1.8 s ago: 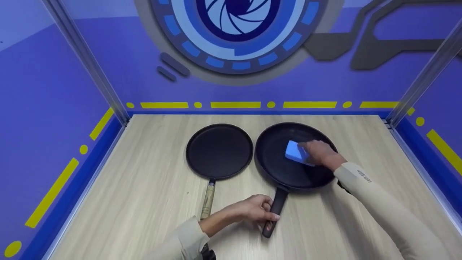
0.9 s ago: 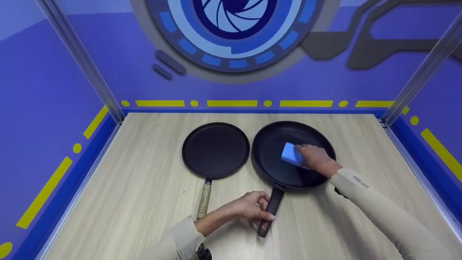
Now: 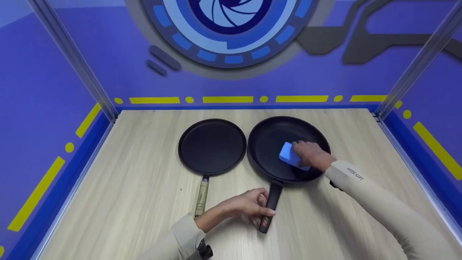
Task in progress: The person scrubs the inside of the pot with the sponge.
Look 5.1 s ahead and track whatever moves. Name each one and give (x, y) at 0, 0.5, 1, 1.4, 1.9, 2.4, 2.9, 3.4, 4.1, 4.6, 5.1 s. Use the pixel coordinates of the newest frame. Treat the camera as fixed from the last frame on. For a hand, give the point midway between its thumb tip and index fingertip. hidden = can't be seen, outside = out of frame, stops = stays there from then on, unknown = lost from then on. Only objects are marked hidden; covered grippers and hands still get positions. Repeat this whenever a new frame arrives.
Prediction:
blue sponge: (292, 155) (292, 156) (297, 143) (299, 153) (281, 163) (267, 157) (271, 133) (301, 138) (277, 163) (272, 138) (270, 158)
right hand: (299, 160) (299, 159) (305, 150) (302, 155) (287, 169) (272, 162) (274, 137) (303, 144) (281, 167) (273, 143) (272, 161)

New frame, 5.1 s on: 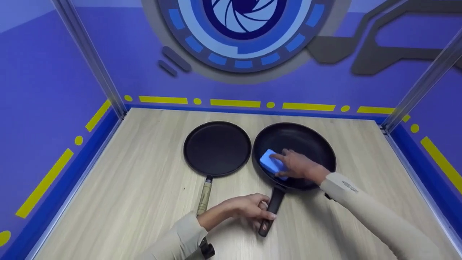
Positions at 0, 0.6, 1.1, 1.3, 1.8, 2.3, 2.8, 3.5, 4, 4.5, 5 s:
blue sponge: (274, 163) (271, 153) (285, 143) (285, 149) (278, 168) (282, 150) (288, 164) (283, 163) (292, 145) (298, 161) (274, 157)
right hand: (275, 167) (274, 157) (285, 147) (286, 155) (281, 175) (284, 154) (288, 169) (284, 167) (294, 147) (298, 161) (277, 161)

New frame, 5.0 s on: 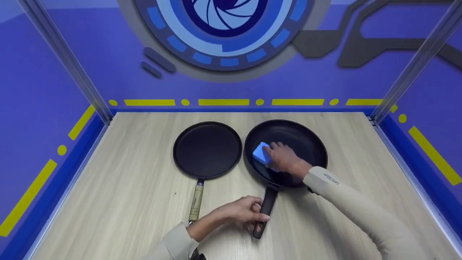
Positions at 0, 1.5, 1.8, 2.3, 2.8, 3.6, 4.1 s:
blue sponge: (265, 155) (265, 151) (281, 139) (296, 154) (272, 167) (286, 140) (301, 150)
right hand: (269, 159) (266, 155) (283, 144) (297, 155) (276, 172) (285, 143) (299, 153)

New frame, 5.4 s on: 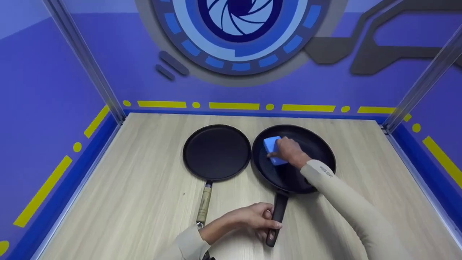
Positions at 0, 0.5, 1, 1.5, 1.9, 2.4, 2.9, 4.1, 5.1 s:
blue sponge: (275, 149) (300, 150) (304, 169) (271, 163) (275, 145) (301, 155) (287, 173) (282, 162) (282, 173)
right hand: (276, 158) (298, 155) (300, 172) (277, 169) (280, 151) (303, 159) (294, 176) (287, 167) (283, 176)

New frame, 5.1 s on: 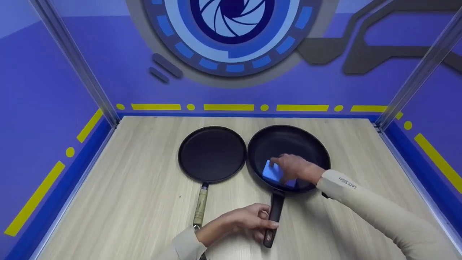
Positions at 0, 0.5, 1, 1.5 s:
blue sponge: (278, 173) (273, 148) (267, 164) (275, 173)
right hand: (279, 176) (274, 154) (270, 169) (280, 178)

